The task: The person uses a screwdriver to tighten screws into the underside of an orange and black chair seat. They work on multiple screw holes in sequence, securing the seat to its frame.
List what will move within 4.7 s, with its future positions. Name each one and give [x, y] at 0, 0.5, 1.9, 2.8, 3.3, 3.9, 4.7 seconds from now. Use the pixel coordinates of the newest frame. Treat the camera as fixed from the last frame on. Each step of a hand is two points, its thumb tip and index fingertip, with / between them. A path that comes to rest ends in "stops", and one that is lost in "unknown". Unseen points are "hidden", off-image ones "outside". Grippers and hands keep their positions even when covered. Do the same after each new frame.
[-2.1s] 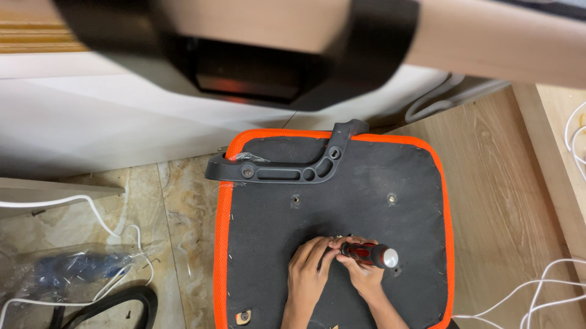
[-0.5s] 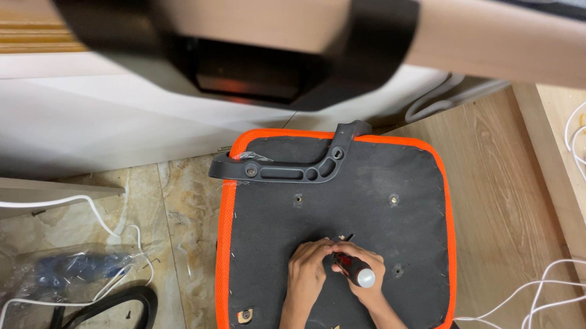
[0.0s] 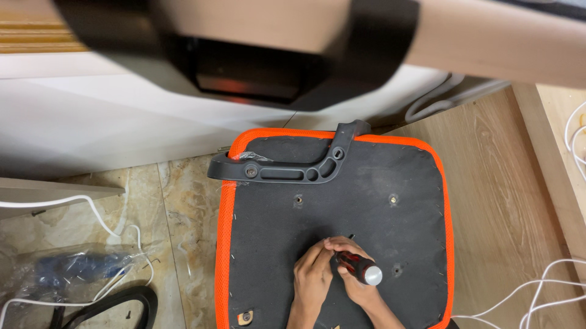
red and black screwdriver: [358, 267] [361, 269] [374, 265] [369, 269] [368, 262] stops
left hand: [326, 250]/[331, 242] [323, 251]/[333, 244] [332, 250]/[338, 244] [329, 250]/[337, 247] [329, 250]/[338, 244] [334, 248]/[344, 244] [333, 248]/[349, 240]
right hand: [338, 268]/[334, 247] [333, 267]/[336, 250] [347, 268]/[344, 252] [344, 272]/[341, 256] [345, 265]/[339, 247] [349, 266]/[343, 246] [352, 265]/[348, 244]

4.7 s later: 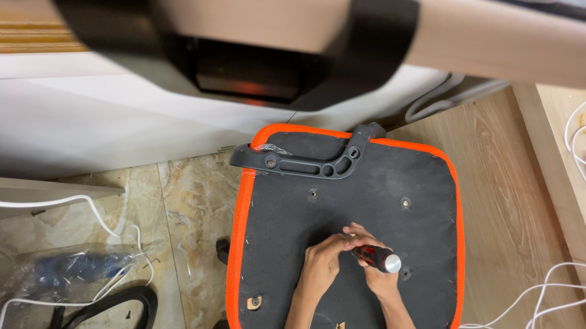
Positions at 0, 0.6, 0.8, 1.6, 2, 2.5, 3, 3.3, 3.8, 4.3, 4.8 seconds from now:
red and black screwdriver: [376, 257] [377, 255] [374, 255] [382, 257] [384, 253] [393, 260] [401, 269] [379, 248] [366, 257] [377, 261] [375, 259]
left hand: [338, 246]/[353, 238] [338, 245]/[351, 238] [344, 247]/[350, 238] [345, 245]/[354, 238] [342, 243]/[352, 239] [348, 245]/[357, 240] [350, 247]/[359, 245] [342, 242]/[352, 235] stops
right hand: [357, 262]/[353, 242] [356, 257]/[349, 240] [352, 256]/[351, 243] [358, 258]/[359, 243] [366, 258]/[357, 240] [360, 262]/[369, 239] [365, 246]/[374, 248] [360, 253]/[354, 235] [339, 255]/[345, 239] [351, 258]/[351, 246] [351, 252]/[349, 246]

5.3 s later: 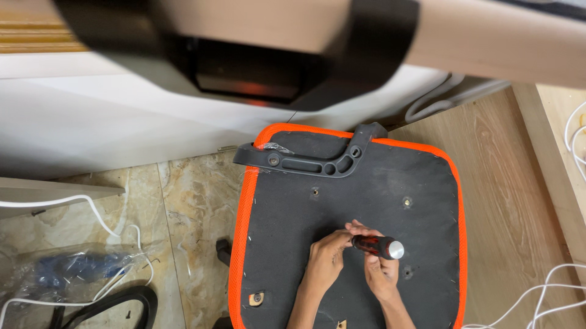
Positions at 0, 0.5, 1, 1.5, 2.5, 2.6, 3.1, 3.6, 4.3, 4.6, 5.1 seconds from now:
red and black screwdriver: [377, 246] [391, 250] [379, 245] [384, 242] [280, 202] [288, 211] [289, 216] [291, 211] [395, 237] [395, 241] [401, 240]
left hand: [344, 241]/[354, 232] [349, 243]/[358, 242] [347, 241]/[355, 234] [353, 240]/[358, 236] [252, 237]/[254, 235] [254, 237]/[257, 238] [253, 242]/[258, 241] [258, 244]/[260, 243] [346, 242]/[350, 234] stops
right hand: [372, 258]/[363, 231] [381, 253]/[369, 247] [372, 256]/[362, 232] [359, 254]/[359, 240] [333, 234]/[331, 229] [333, 235]/[331, 229] [335, 239]/[333, 233] [340, 236]/[336, 231] [377, 251]/[370, 234] [374, 251]/[370, 235] [379, 250]/[376, 233]

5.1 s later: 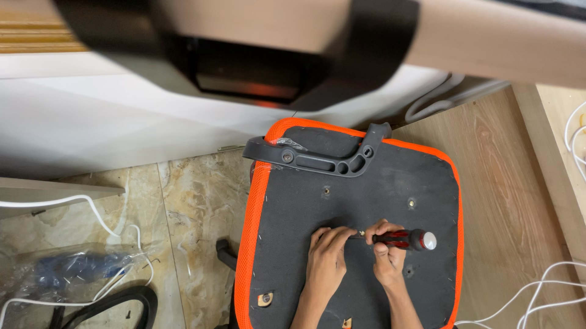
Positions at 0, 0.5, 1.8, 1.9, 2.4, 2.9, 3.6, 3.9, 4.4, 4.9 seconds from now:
red and black screwdriver: [401, 239] [393, 245] [394, 244] [396, 245] [396, 229] [395, 241] [395, 238] [388, 241] [384, 229] [366, 230]
orange and black chair seat: [353, 231] [353, 231] [353, 231] [353, 231] [353, 231] [354, 231] [359, 230] [358, 229] [347, 229] [342, 226]
left hand: [343, 240]/[352, 230] [350, 241]/[353, 237] [347, 238]/[354, 234] [348, 239]/[354, 232] [348, 235]/[355, 232] [349, 240]/[354, 232] [349, 239]/[356, 228] [348, 239]/[354, 228] [341, 234]/[343, 228] [331, 236]/[335, 230]
right hand: [379, 249]/[376, 233] [369, 252]/[369, 235] [371, 246]/[364, 240] [371, 249]/[366, 239] [375, 239]/[365, 230] [372, 247]/[366, 234] [373, 243]/[370, 230] [368, 246]/[363, 234] [368, 238]/[357, 228] [351, 237]/[343, 227]

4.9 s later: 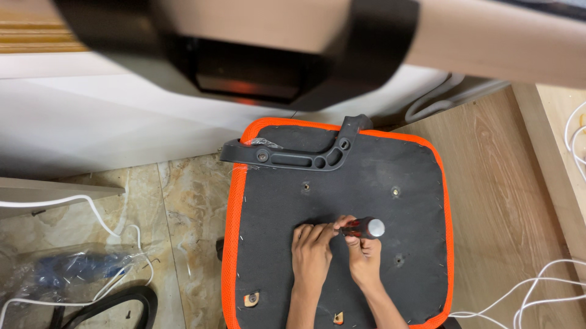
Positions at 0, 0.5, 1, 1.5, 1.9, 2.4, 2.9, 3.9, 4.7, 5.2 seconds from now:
red and black screwdriver: [362, 228] [359, 219] [362, 218] [352, 220] [370, 220] [370, 196] [352, 225] [358, 227] [360, 220] [361, 220]
left hand: [328, 234]/[332, 228] [321, 227]/[326, 218] [323, 227]/[324, 218] [322, 228]/[321, 218] [324, 227]/[323, 218] [330, 216]/[330, 210] [324, 222]/[326, 214] [320, 226]/[323, 216] [318, 226]/[323, 215] [323, 225]/[329, 215]
right hand: [347, 235]/[339, 225] [344, 229]/[335, 222] [345, 228]/[335, 219] [337, 227]/[328, 219] [350, 230]/[340, 216] [354, 213]/[345, 201] [337, 233]/[336, 219] [340, 228]/[337, 225] [345, 228]/[333, 212] [342, 232]/[339, 214]

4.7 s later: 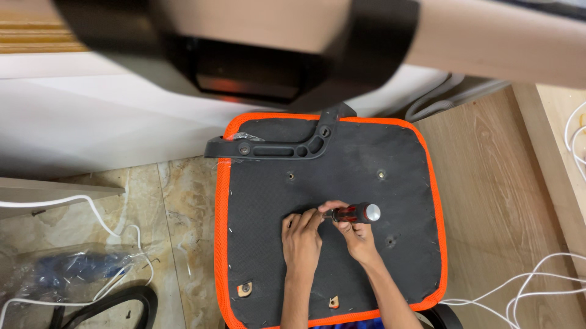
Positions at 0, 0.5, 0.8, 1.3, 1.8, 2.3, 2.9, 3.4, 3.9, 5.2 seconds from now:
red and black screwdriver: [354, 214] [356, 213] [362, 219] [356, 213] [371, 218] [334, 191] [307, 202] [301, 218] [366, 201] [377, 211]
small black screw: hidden hidden hidden hidden hidden [359, 207] [341, 211] [342, 211] hidden hidden
right hand: [340, 222]/[328, 207] [336, 226]/[334, 209] [343, 222]/[339, 212] [341, 226]/[337, 211] [356, 223]/[339, 213] [353, 211]/[357, 187] [348, 204]/[349, 190] [340, 218]/[335, 201] [344, 216]/[339, 203] [345, 217]/[347, 208]

